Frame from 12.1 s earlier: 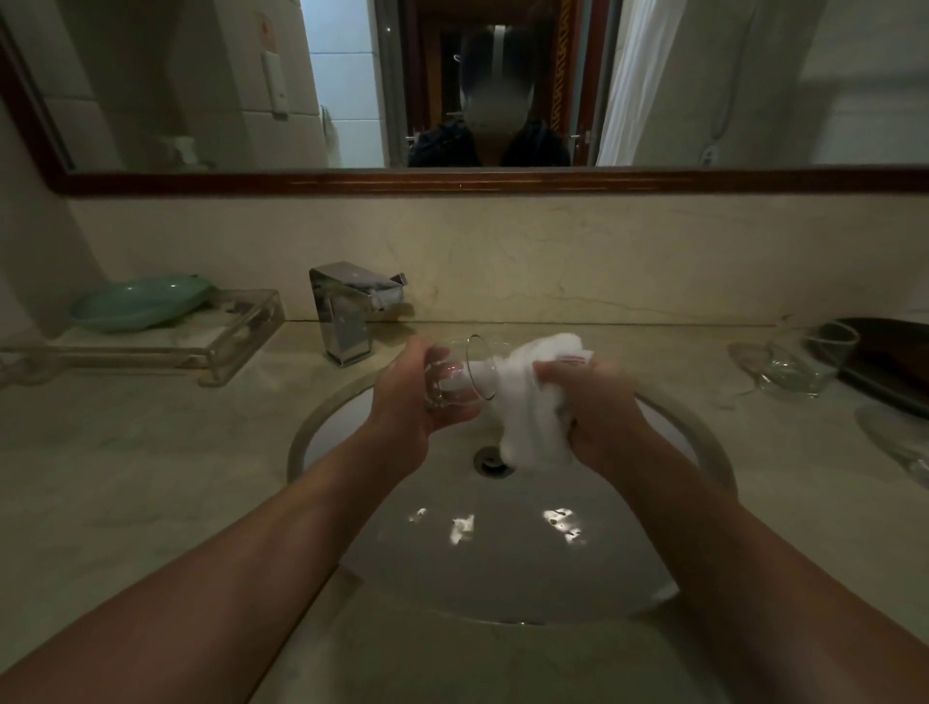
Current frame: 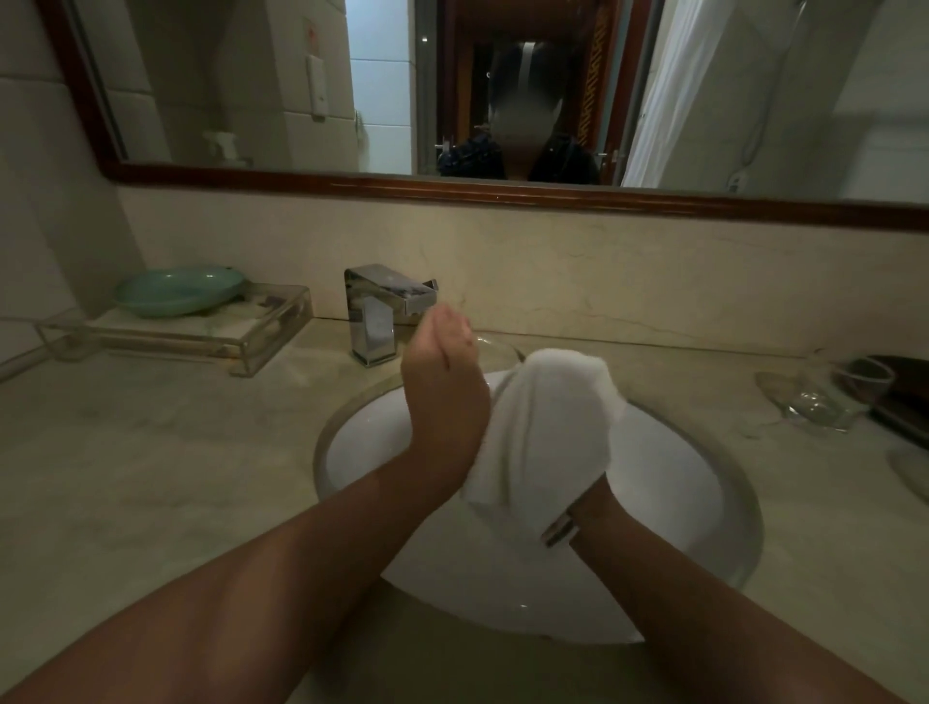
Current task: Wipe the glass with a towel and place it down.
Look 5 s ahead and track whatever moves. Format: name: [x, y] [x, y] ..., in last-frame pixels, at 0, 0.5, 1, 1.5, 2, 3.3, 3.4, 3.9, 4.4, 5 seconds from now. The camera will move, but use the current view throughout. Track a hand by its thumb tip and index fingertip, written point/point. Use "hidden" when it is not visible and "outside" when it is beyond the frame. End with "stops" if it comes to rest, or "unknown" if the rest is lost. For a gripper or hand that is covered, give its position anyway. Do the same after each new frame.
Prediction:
clear drinking glass: [493, 363] [504, 458] [429, 434] [168, 420] outside outside outside outside outside outside
white hand towel: hidden hidden [561, 504] [288, 426] [83, 503] [22, 435] [21, 438] [32, 442] [29, 439] [15, 443]
left hand: [442, 311]/[472, 346] [530, 342]/[535, 375] [509, 324]/[496, 351] [257, 282]/[251, 307] outside outside outside outside outside outside

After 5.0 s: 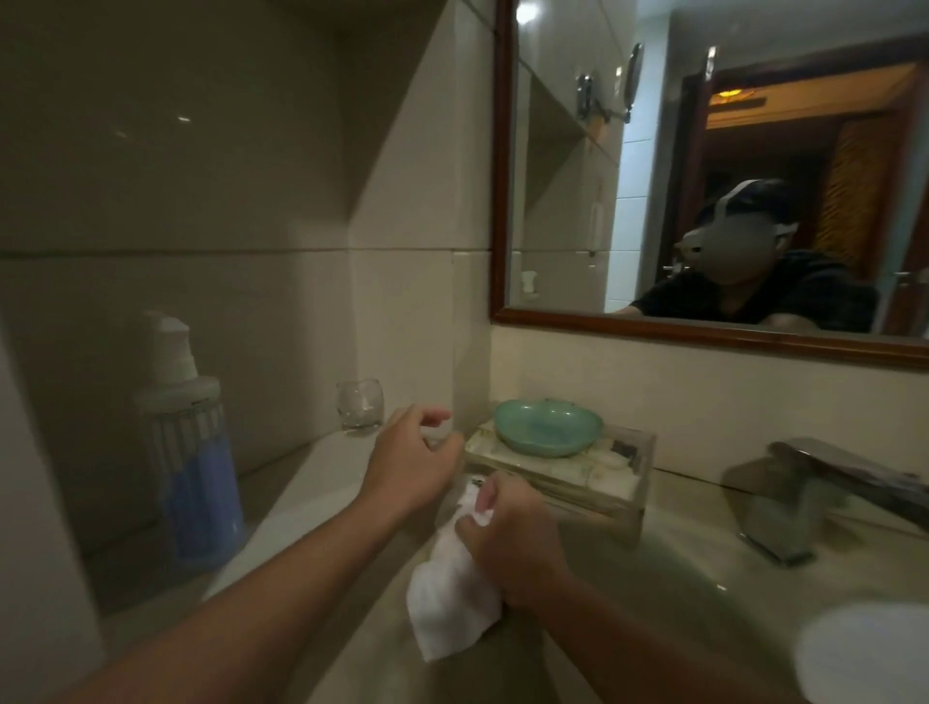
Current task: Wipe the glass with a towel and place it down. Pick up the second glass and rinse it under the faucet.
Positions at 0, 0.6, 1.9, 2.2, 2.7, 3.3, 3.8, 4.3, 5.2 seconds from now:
white hand towel: [453, 581] outside hidden hidden hidden outside outside outside outside
chrome faucet handle: [921, 483] [921, 483] [921, 483] [921, 483] [921, 483] [921, 483] [921, 483] [921, 483] [904, 474]
left hand: [454, 432]/[450, 415] outside unknown
right hand: [465, 516]/[480, 510] outside unknown

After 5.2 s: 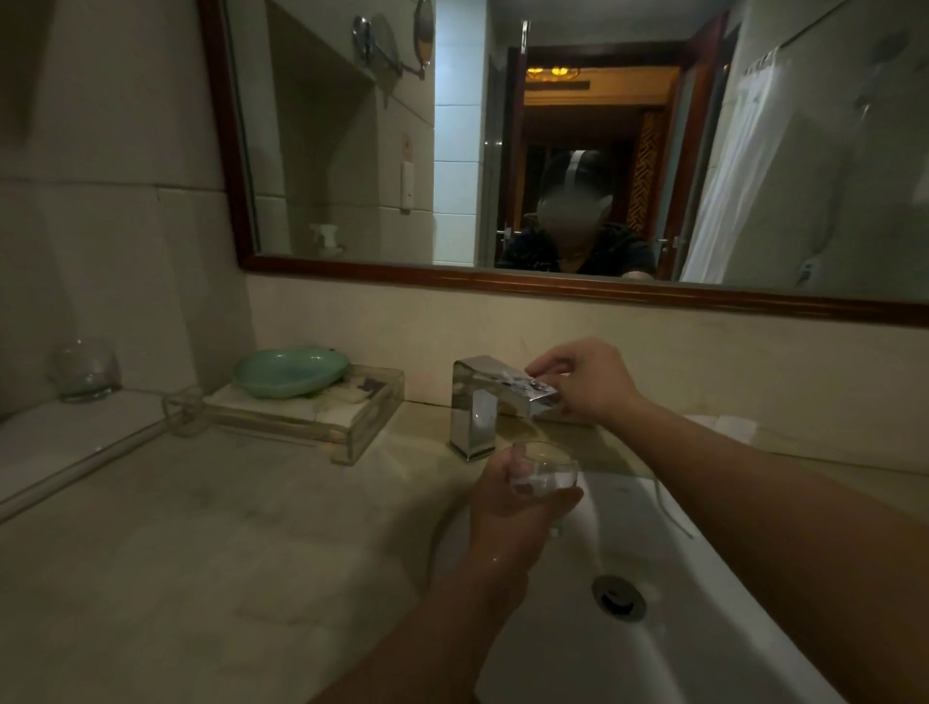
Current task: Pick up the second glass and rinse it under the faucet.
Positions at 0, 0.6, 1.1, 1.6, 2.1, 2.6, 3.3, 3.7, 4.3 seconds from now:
clear drinking glass: [543, 485] [536, 493] [542, 540] [526, 563] [526, 552] [527, 546] [531, 556] [539, 528] [532, 515]
left hand: [579, 493]/[542, 454] [572, 506]/[549, 471] [570, 538]/[555, 514] [557, 554]/[546, 536] [562, 561]/[551, 551] [562, 556]/[546, 545] [541, 544]/[532, 526] [563, 551]/[563, 542] [563, 544]/[545, 502]
right hand: [544, 377]/[531, 372] [616, 416]/[575, 399] [570, 538]/[531, 525] [562, 563]/[533, 559] [564, 550]/[533, 552] [553, 550]/[520, 543] [517, 493]/[513, 500] [515, 493]/[543, 463] [537, 439]/[541, 396]

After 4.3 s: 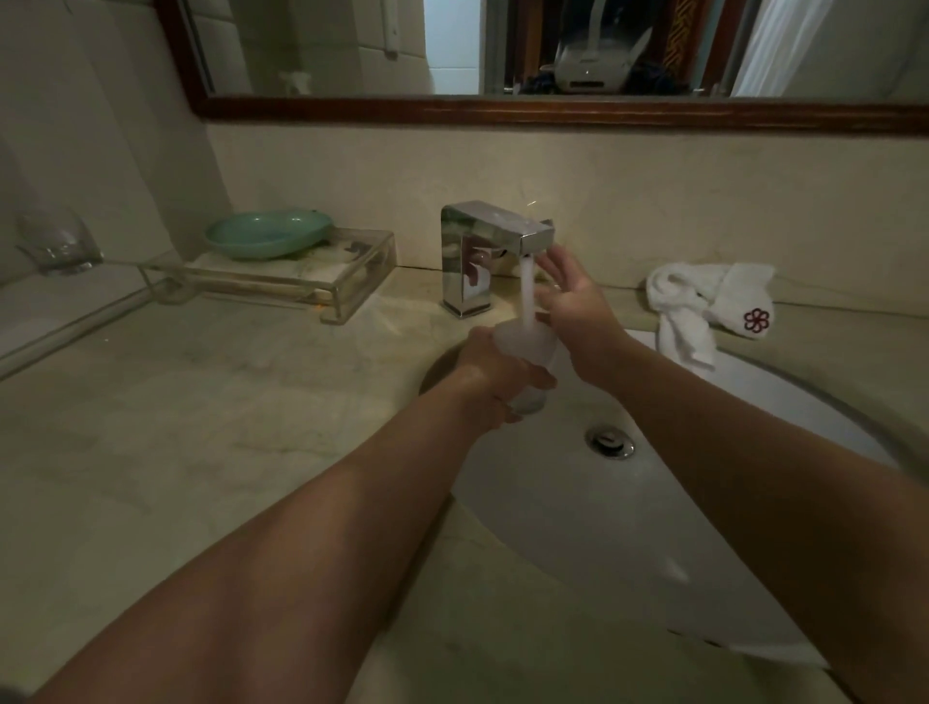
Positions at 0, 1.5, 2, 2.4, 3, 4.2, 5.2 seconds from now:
clear drinking glass: [525, 364] [611, 418] [599, 431] [574, 382] [561, 395] [598, 394] [584, 411]
left hand: [555, 389]/[540, 353] [629, 464]/[583, 402] [576, 481]/[584, 463] [552, 445]/[554, 415] [542, 447]/[557, 417] [572, 409]/[580, 398] [578, 360]/[584, 427]
right hand: [534, 291]/[539, 246] [618, 386]/[614, 401] [597, 392]/[584, 414] [618, 410]/[572, 394] [574, 429]/[550, 412] [587, 421]/[584, 426] [575, 426]/[579, 427]

